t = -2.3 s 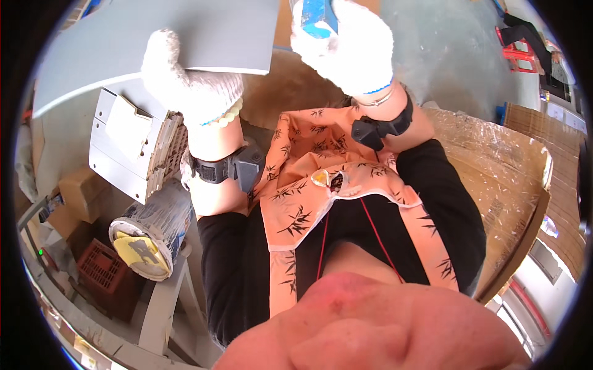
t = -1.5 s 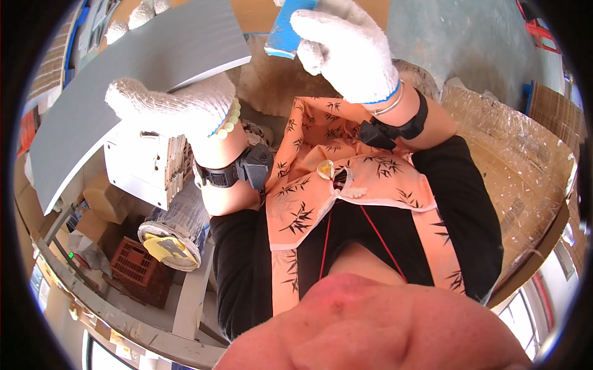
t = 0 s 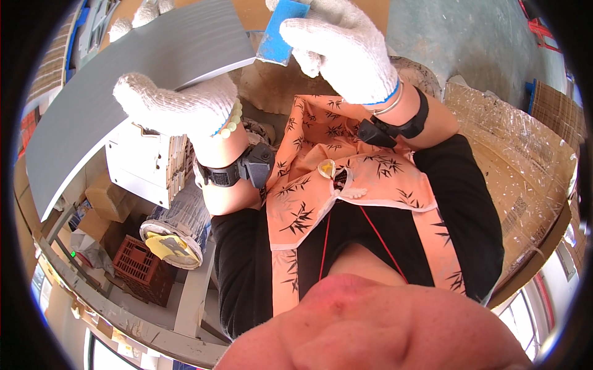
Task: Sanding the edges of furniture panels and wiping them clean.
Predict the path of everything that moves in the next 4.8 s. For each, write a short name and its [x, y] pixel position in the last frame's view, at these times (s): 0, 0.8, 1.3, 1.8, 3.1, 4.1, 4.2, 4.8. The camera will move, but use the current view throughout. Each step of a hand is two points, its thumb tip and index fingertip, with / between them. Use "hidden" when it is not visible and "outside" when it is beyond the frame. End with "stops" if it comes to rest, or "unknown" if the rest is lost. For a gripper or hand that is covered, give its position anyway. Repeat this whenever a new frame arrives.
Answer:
grey panel with two holes: [130, 70] [131, 67] [123, 69] [125, 68] [190, 15] [211, 18] [210, 18] [193, 24]
blue sanding block: [280, 33] [284, 31] [283, 29] [272, 61] outside outside outside [337, 2]
left hand: [114, 98]/[134, 24] [115, 94]/[130, 29] [201, 104]/[169, 109] [165, 120]/[181, 78] [208, 101]/[243, 9] [202, 16]/[197, 14] [198, 16]/[194, 16] [180, 26]/[172, 25]
right hand: [285, 28]/[274, 3] [286, 29]/[274, 2] [288, 29]/[274, 3] [268, 69]/[253, 34] outside outside outside outside

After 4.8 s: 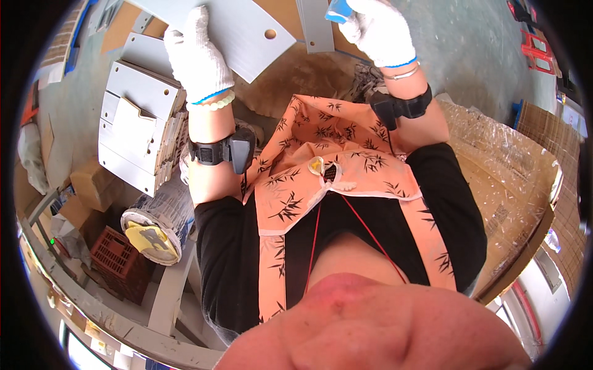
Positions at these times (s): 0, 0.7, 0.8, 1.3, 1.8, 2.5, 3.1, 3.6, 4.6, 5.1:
grey panel with two holes: [211, 14] [181, 16] [175, 18] [160, 26] [161, 32] [168, 34] [164, 37] [166, 40] [171, 37] [172, 35]
blue sanding block: [339, 10] [281, 67] [278, 66] [290, 47] [295, 39] [299, 30] [315, 12] outside stops
left hand: [201, 12]/[191, 12] [177, 19]/[172, 9] [173, 25]/[167, 15] [173, 29]/[162, 12] [176, 34]/[170, 18] [192, 28]/[188, 18] [191, 26]/[195, 21] [198, 23]/[200, 13] [211, 22]/[204, 16] [216, 19]/[208, 14]
right hand: outside [286, 61]/[265, 50] [283, 62]/[263, 51] [296, 44]/[278, 31] [301, 36]/[285, 23] [306, 28]/[290, 14] [328, 8]/outside outside outside [320, 3]/outside

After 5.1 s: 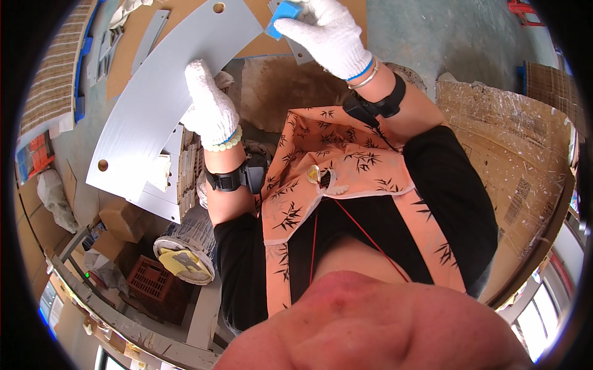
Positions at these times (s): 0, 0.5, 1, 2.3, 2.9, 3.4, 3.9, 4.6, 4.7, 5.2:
blue sanding block: [282, 18] [281, 19] [281, 20] [280, 21] [281, 21] [279, 24] [279, 23] [274, 32] [275, 30] [276, 26]
left hand: [193, 62]/[187, 58] [186, 64]/[183, 59] [188, 66]/[184, 58] [181, 66]/[185, 58] [183, 64]/[187, 55] [180, 68]/[190, 56] [176, 68]/[182, 57] [170, 73]/[176, 60] [170, 72]/[175, 59] [163, 78]/[169, 65]
right hand: [281, 21]/outside [280, 25]/outside [279, 27]/outside [280, 26]/outside [279, 27]/outside [277, 29]/outside [279, 28]/outside [273, 41]/[277, 10] [276, 32]/[281, 4] [293, 10]/[280, 11]

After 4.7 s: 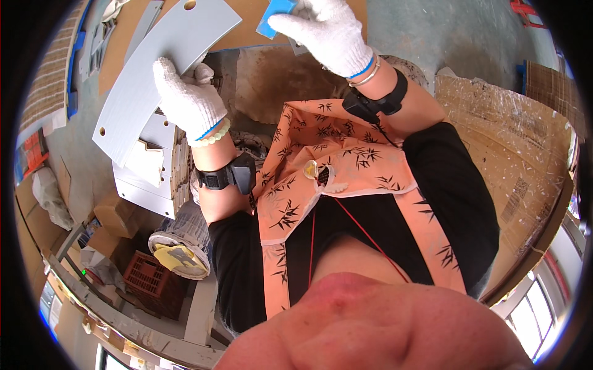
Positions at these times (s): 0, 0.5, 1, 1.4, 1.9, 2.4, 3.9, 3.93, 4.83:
grey panel with two holes: [148, 68] [142, 78] [116, 117] [134, 142] [79, 178] [65, 238] [125, 129] [126, 118] [361, 56]
blue sanding block: [274, 17] [275, 13] [270, 24] [206, 76] [167, 226] [177, 249] stops
left hand: [162, 62]/[168, 48] [155, 68]/[162, 55] [139, 76]/[149, 62] [188, 75]/[176, 43] [91, 173]/[123, 104] [73, 225]/[88, 176] [194, 47]/[204, 39] [191, 44]/[201, 35] [313, 67]/[315, 58]
right hand: [275, 19]/outside outside [288, 7]/[280, 14] [217, 53]/[211, 61] [160, 214]/[161, 209] [176, 243]/[176, 234] [290, 48]/[273, 49] [288, 56]/[270, 56] outside/[322, 0]

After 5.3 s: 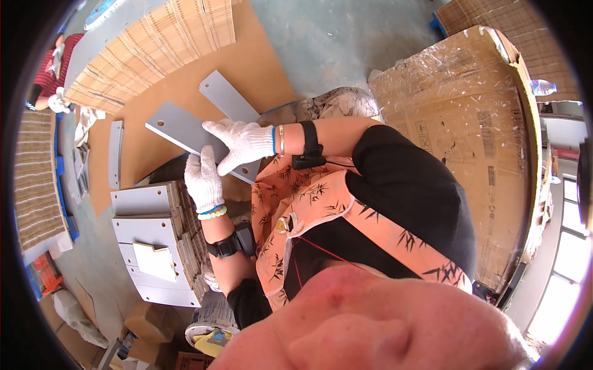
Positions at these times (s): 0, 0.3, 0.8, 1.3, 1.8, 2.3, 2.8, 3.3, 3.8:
grey panel with two holes: [202, 141] [199, 141] [225, 103] [222, 102] [210, 114] stops
grey panel with two holes: [141, 201] [141, 201] [141, 201] [141, 201] [141, 201] [144, 214] [144, 211] [135, 304] [141, 316]
folded white cloth: [155, 262] [155, 262] [155, 262] [155, 262] [155, 262] [155, 262] [155, 262] [147, 255] [141, 249]
left hand: [206, 148]/[209, 146] [213, 152]/[212, 148] [170, 178]/[163, 169] [183, 182]/[175, 173] [182, 182]/[174, 173] [184, 187]/[174, 177] [140, 229]/[134, 221] [123, 310]/[112, 275] [151, 341]/[127, 314]
right hand: [225, 173]/[209, 124] [224, 162]/[208, 118] [239, 113]/[241, 79] [237, 116]/[239, 83] [205, 126]/[204, 95] [172, 184]/[169, 171] [171, 161]/[168, 161] [153, 218]/[153, 220] [173, 249]/[167, 244]

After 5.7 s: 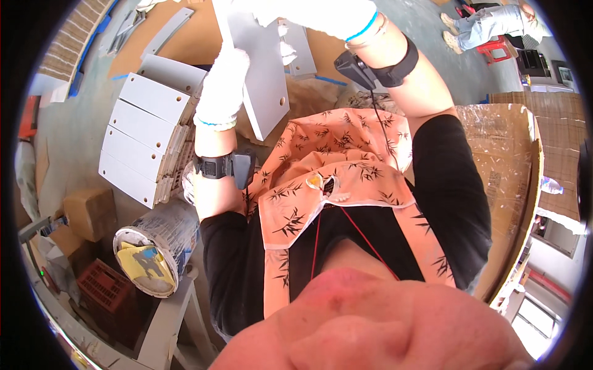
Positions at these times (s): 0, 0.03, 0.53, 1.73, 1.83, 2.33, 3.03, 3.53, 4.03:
grey panel with two holes: [258, 60] [260, 59] [263, 57] [276, 52] [270, 61] [275, 50] [281, 34] [316, 15] outside
folded white cloth: [259, 9] [257, 11] [255, 12] [276, 16] [255, 23] [273, 13] [281, 13] [300, 20] [320, 20]
left hand: [242, 54]/[255, 35] [246, 53]/[255, 33] [250, 61]/[250, 35] [240, 47]/[258, 40] [243, 55]/[254, 46] [240, 56]/[249, 48] [259, 64]/[256, 34] [278, 73]/[277, 40] [293, 72]/[296, 51]
right hand: outside outside [249, 2]/outside [269, 17]/outside [256, 32]/outside [264, 33]/outside [267, 3]/outside [285, 19]/outside [300, 11]/outside

